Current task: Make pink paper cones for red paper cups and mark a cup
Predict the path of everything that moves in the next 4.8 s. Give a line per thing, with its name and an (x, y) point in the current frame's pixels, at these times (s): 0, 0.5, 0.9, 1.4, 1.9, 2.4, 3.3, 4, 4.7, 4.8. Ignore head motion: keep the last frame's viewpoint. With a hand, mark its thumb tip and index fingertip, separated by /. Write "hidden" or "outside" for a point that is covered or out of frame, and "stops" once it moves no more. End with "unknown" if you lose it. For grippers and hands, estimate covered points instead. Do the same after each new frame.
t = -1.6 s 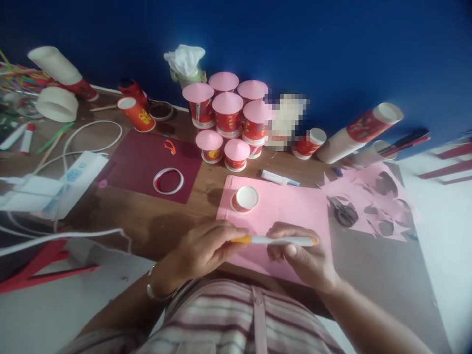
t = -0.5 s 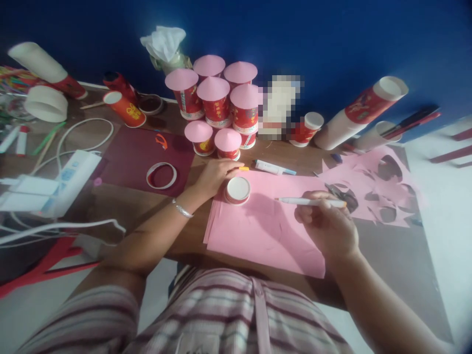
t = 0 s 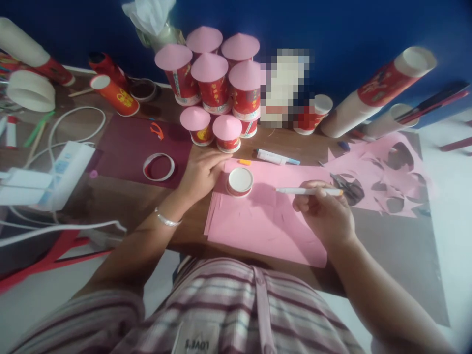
white marker with orange end: (310, 191) (305, 188) (302, 186) (305, 184) (314, 172) (258, 146) (317, 173) (328, 169) (265, 153) (264, 152)
orange marker cap: (244, 162) (244, 162) (244, 162) (244, 162) (244, 162) (243, 156) (249, 153) stops
left hand: (224, 162)/(233, 157) (246, 196)/(252, 168) (242, 192)/(250, 168) (238, 197)/(246, 162) (215, 207)/(220, 204) (222, 211)/(224, 204) (240, 195)/(251, 183) (234, 192)/(251, 183) stops
right hand: (317, 189)/(306, 187) (311, 185)/(302, 184) (309, 182)/(302, 181) (311, 182)/(303, 180) (298, 180)/(293, 178) (249, 170)/(242, 164) (309, 176)/(305, 163) (313, 180)/(308, 172) (262, 174)/(253, 167) (263, 172)/(254, 167)

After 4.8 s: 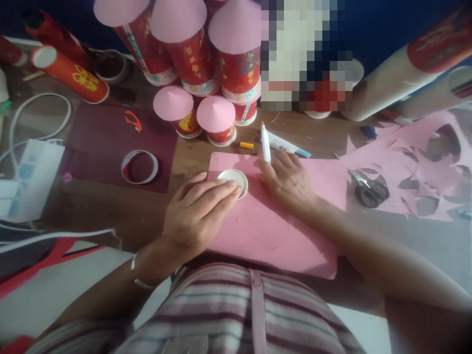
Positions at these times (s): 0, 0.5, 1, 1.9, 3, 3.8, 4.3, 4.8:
white marker with orange end: (265, 145) (290, 137) (312, 133) (315, 175) (292, 166) (235, 146) (233, 148) (251, 147)
small red paper cup: (232, 184) (234, 184) (234, 184) (237, 187) (234, 188) (224, 184) stops
left hand: (228, 199)/(246, 193) (228, 199)/(243, 191) (230, 201)/(242, 195) (231, 201)/(243, 195) (228, 202)/(243, 195) (227, 220)/(238, 194) (230, 223)/(239, 196) (225, 212)/(233, 205)
right hand: (264, 170)/(253, 164) (280, 166)/(276, 159) (296, 165)/(292, 153) (312, 175)/(309, 173) (282, 164)/(287, 166) (226, 145)/(238, 150) (225, 147)/(235, 152) (253, 148)/(251, 146)

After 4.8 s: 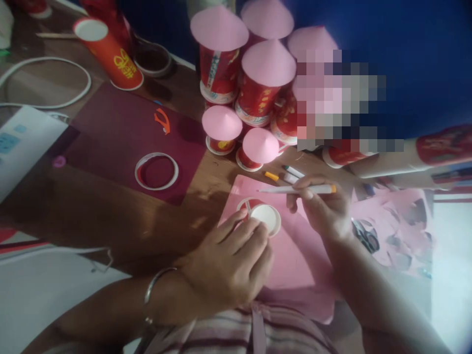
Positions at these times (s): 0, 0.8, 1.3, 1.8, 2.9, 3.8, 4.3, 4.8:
white marker with orange end: (299, 189) (471, 243) outside hidden (382, 240) (369, 231) stops
small red paper cup: (261, 217) (341, 176) (347, 172) (342, 171) stops
paper cup rim ring: (156, 171) (156, 171) (156, 171) (156, 171) (257, 213) stops
left hand: (261, 248)/(267, 240) (367, 174)/(355, 180) (361, 181)/(351, 183) (165, 189)/(165, 186) (233, 218)/(242, 213) (255, 231)/(265, 210) (252, 225)/(262, 201) (250, 227)/(261, 211)
right hand: (303, 192)/(297, 187) outside/(454, 233) (468, 242)/(453, 231) unknown

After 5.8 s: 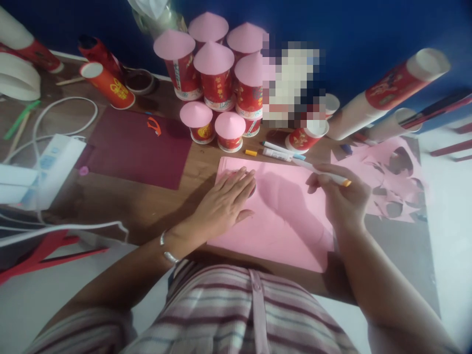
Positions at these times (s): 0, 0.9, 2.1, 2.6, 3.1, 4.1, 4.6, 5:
white marker with orange end: (322, 172) (275, 153) (241, 152) (269, 163) (274, 203) (418, 173) (336, 58) (314, 63)
right hand: (317, 175)/(314, 170) (277, 148)/(275, 152) (235, 145)/(245, 151) (268, 157)/(270, 165) (272, 205)/(270, 201) (347, 182)/(333, 166) (320, 92)/(300, 97) (309, 92)/(288, 100)

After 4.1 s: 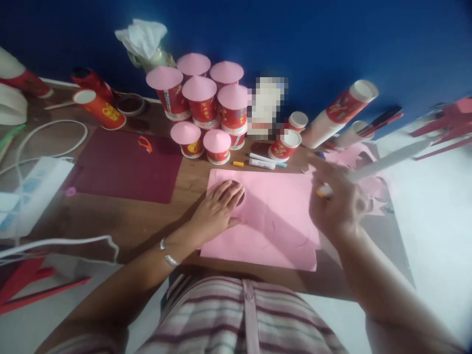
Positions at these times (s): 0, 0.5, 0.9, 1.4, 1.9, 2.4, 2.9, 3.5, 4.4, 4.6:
white marker with orange end: (361, 172) (298, 86) (283, 89) (331, 82) (286, 196) (273, 205) (201, 221) (191, 191) (202, 183) (202, 185)
paper cup rim ring: (235, 194) (234, 193) (233, 193) (234, 193) (234, 194) (230, 194) (224, 195) stops
left hand: (241, 220)/(243, 191) (239, 218)/(244, 192) (240, 219)/(243, 191) (240, 219)/(243, 192) (244, 223)/(243, 190) (242, 222)/(244, 195) (201, 217)/(207, 212) (196, 193)/(196, 190) (206, 184)/(206, 181) (206, 186)/(207, 183)
right hand: (317, 184)/(303, 171) (290, 111)/(276, 115) (282, 111)/(267, 118) (293, 122)/(280, 123) (273, 218)/(259, 213) (271, 225)/(257, 221) (237, 215)/(231, 191) (227, 205)/(226, 179) stops

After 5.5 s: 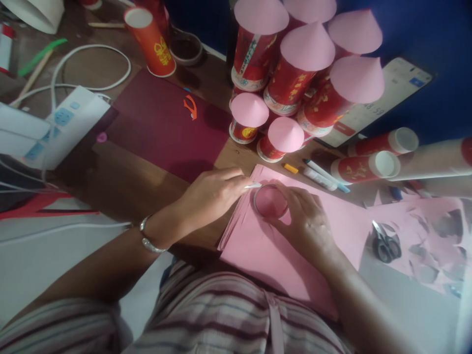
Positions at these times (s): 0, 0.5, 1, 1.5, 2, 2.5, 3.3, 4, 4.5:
white marker with orange end: (251, 186) (240, 203) (242, 228) (245, 235) (243, 230) (232, 223) (230, 221) (279, 258) (302, 283)
paper cup rim ring: (271, 202) (271, 201) (272, 201) (272, 203) (272, 202) (272, 200) (271, 201) (283, 215) (277, 207)
left hand: (249, 190)/(255, 187) (238, 207)/(244, 202) (242, 229)/(245, 227) (238, 237)/(249, 233) (234, 231)/(245, 232) (225, 225)/(235, 225) (225, 221)/(231, 221) (255, 269)/(265, 268) (275, 201)/(293, 189)
right hand: (266, 209)/(275, 182) (265, 212)/(277, 181) (265, 211)/(277, 183) (266, 211)/(277, 184) (267, 209)/(276, 182) (267, 210)/(275, 183) (265, 211)/(272, 183) (276, 272)/(269, 257) (291, 276)/(288, 267)

